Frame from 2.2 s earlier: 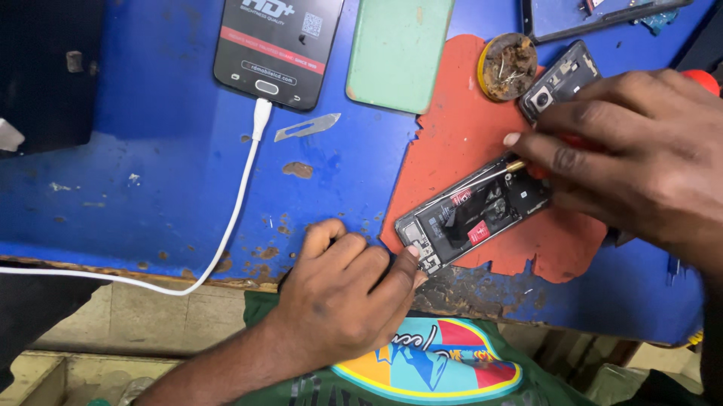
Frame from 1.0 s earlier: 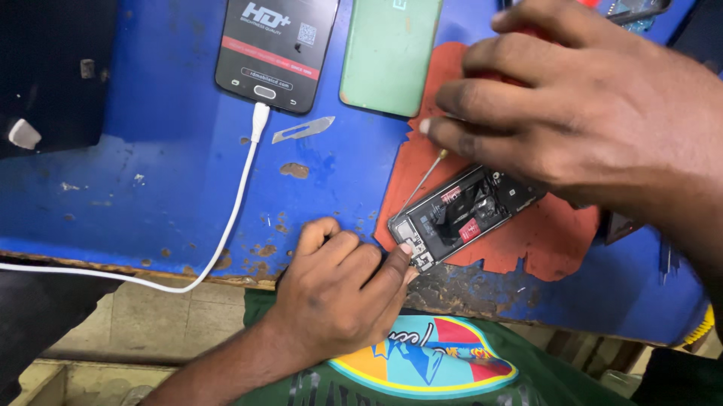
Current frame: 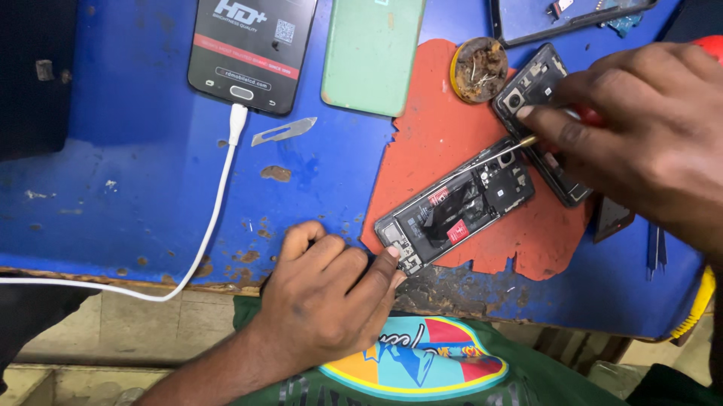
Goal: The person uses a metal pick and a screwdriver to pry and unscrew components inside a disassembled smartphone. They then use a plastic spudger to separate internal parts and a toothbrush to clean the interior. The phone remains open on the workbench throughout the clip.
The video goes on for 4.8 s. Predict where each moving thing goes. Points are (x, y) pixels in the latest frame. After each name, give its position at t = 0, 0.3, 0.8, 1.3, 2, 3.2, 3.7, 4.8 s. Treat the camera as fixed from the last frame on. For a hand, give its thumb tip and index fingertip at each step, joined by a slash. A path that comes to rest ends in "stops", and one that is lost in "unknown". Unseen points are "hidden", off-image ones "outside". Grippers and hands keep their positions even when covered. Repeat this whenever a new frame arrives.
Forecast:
opened black smartphone with exposed battery: (455, 208) (455, 208) (454, 209) (453, 207) (453, 209) (452, 204) (445, 191) (435, 222)
red-handled electric tool with thin metal tip: (590, 116) (572, 124) (614, 107) (613, 111) (582, 129) (565, 193) (537, 305) (618, 255)
left hand: (393, 279)/(391, 254) (393, 279)/(390, 254) (394, 279)/(391, 253) (396, 277)/(392, 250) (395, 278)/(393, 253) (397, 283)/(390, 256) (363, 339)/(354, 329) (378, 267)/(436, 201)
right hand: (572, 164)/(532, 116) (552, 172)/(510, 125) (590, 144)/(554, 105) (588, 156)/(556, 110) (555, 172)/(524, 126) (522, 230)/(505, 182) (520, 315)/(509, 276) (585, 260)/(605, 218)

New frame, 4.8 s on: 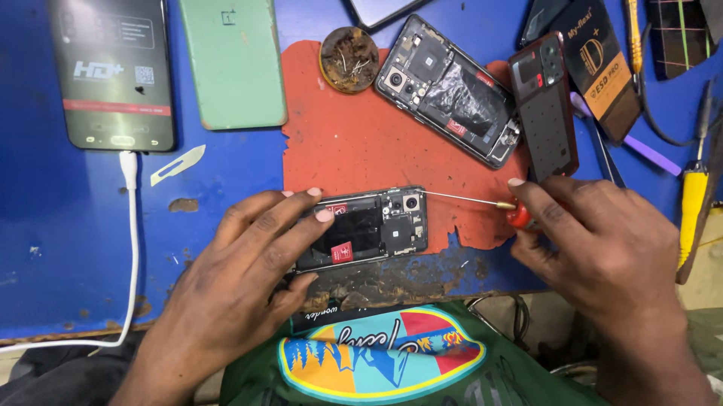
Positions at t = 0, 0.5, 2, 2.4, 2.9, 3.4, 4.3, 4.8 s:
red-handled electric tool with thin metal tip: (548, 218) (538, 205) (517, 207) (501, 210) (526, 204) (525, 222) (584, 207) (622, 198)
steel scalpel blade: (179, 165) (179, 165) (179, 165) (179, 165) (179, 165) (174, 179) (254, 232) (364, 318)
left hand: (309, 282)/(324, 209) (310, 280)/(324, 206) (312, 281)/(327, 208) (311, 284)/(329, 208) (317, 284)/(327, 214) (193, 207)/(172, 182) (224, 243)/(221, 237) (349, 325)/(333, 280)
right hand: (524, 229)/(520, 183) (514, 224)/(515, 178) (502, 230)/(492, 178) (486, 226)/(474, 171) (512, 224)/(521, 166) (509, 231)/(539, 193) (638, 179)/(639, 175) (385, 334)/(382, 321)

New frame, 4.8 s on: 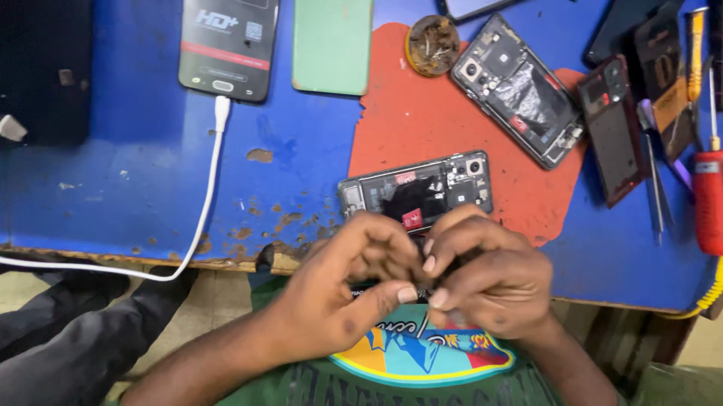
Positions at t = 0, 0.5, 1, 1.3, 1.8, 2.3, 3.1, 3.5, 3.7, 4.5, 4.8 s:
opened black smartphone with exposed battery: (416, 195) (412, 194) (403, 186) (401, 185) (401, 188) (404, 191) (407, 194) (406, 196) (408, 198) (414, 195) (421, 192)
steel scalpel blade: (420, 280) (369, 196) (357, 193) hidden hidden hidden hidden hidden hidden (465, 196) hidden
left hand: (405, 284)/(399, 238) (358, 254)/(330, 157) (351, 245)/(316, 146) (352, 244)/(312, 145) (350, 243)/(311, 145) (353, 249)/(312, 146) (353, 248)/(314, 149) (353, 248)/(318, 153) (353, 248)/(319, 154) (350, 229)/(335, 128) (368, 210)/(356, 118)
right hand: (437, 299)/(442, 283) (383, 204)/(382, 187) (356, 189)/(354, 178) (354, 189)/(350, 177) (360, 200)/(351, 183) (365, 210)/(356, 198) (370, 219)/(362, 208) (365, 246)/(358, 227) (365, 248)/(356, 226) (475, 195)/(483, 189) (499, 227)/(508, 222)

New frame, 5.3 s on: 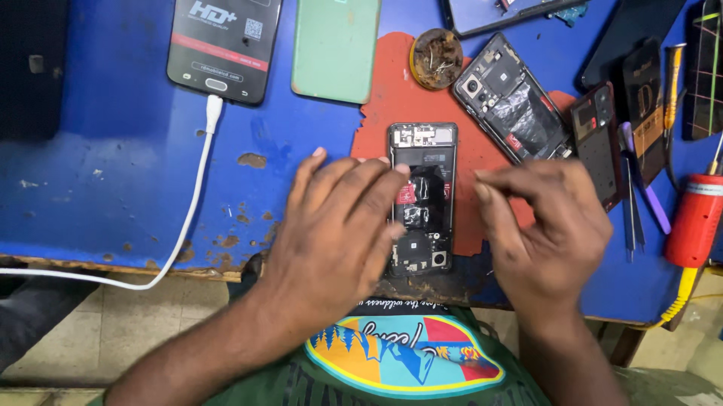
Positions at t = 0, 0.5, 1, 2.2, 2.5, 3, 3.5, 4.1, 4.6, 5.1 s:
opened black smartphone with exposed battery: (421, 200) (434, 205) stops
steel scalpel blade: hidden hidden hidden (413, 126) (416, 123) (415, 126) (419, 124) (420, 127) (436, 127) (443, 126)
left hand: (397, 233)/(403, 164) (409, 286)/(401, 183) (416, 281)/(396, 178) (417, 279)/(399, 178) (420, 275)/(400, 178) (421, 276)/(402, 180) (422, 274)/(402, 183) (423, 272)/(402, 183) stops
right hand: (481, 185)/(490, 176) (409, 140)/(411, 126) (407, 133)/(412, 123) (420, 134)/(430, 128) (418, 132)/(428, 126) (416, 136)/(424, 129) (417, 128)/(428, 125) (416, 133)/(428, 129) (431, 133)/(445, 129) (434, 129)/(447, 126)

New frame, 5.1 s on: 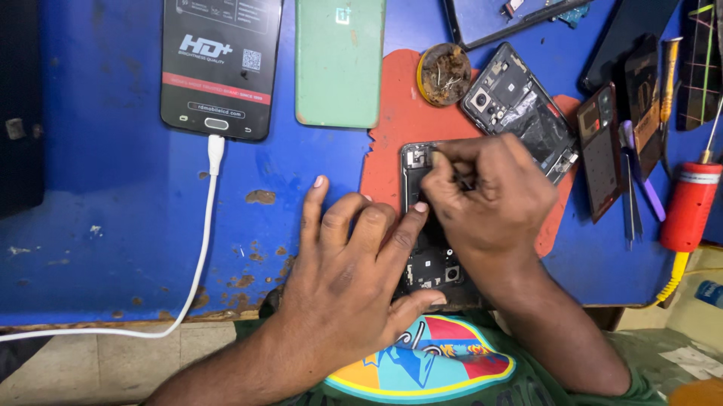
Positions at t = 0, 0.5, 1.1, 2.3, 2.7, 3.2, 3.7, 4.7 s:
opened black smartphone with exposed battery: (433, 218) (425, 209) (416, 186) (406, 185) (406, 185) (406, 185) (382, 199) (439, 212)
steel scalpel blade: (456, 171) (528, 201) (506, 187) (503, 202) (504, 208) (517, 234) stops
tiny thin metal pick: hidden hidden hidden hidden hidden (418, 284) (461, 204) (385, 193)
left hand: (438, 303)/(411, 211) (392, 262)/(416, 205) (379, 241)/(417, 161) unknown
right hand: (437, 153)/(451, 152) (526, 196)/(534, 198) (507, 194)/(513, 191) (497, 214)/(502, 210) (501, 213)/(510, 215) (431, 281)/(417, 260) (476, 207)/(471, 196) (396, 197)/(400, 186)

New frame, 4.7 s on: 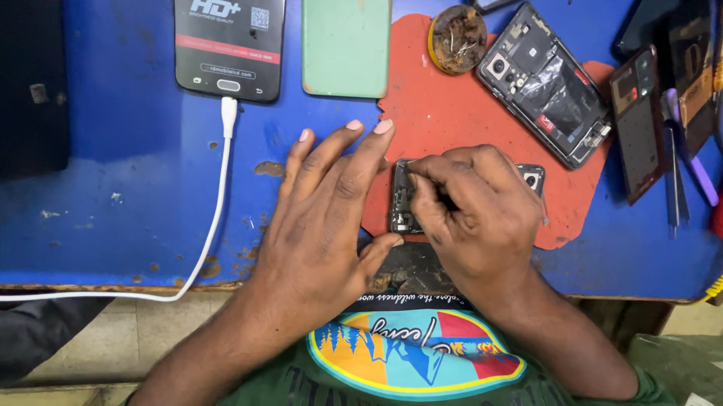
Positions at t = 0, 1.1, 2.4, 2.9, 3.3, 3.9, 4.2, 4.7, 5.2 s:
opened black smartphone with exposed battery: (467, 200) (464, 193) (466, 189) (463, 190) (461, 191) (461, 192) (463, 193) (456, 193) (431, 183)
tiny thin metal pick: (408, 173) (398, 190) (391, 227) (389, 231) (403, 234) (394, 236) (433, 239) (508, 237) (513, 202)
left hand: (395, 243)/(381, 130) (387, 242)/(379, 131) (383, 241)/(384, 136) (378, 244)/(376, 139) (376, 243)/(371, 138) (375, 242)/(367, 136) (374, 241)/(369, 137) (386, 251)/(396, 150) (407, 249)/(416, 198)
right hand: (419, 177)/(423, 165) (413, 195)/(414, 185) (409, 237)/(406, 220) (408, 248)/(400, 226) (427, 253)/(410, 229) (431, 259)/(401, 233) (470, 265)/(436, 236) (522, 237)/(528, 228) (527, 204)/(531, 198)

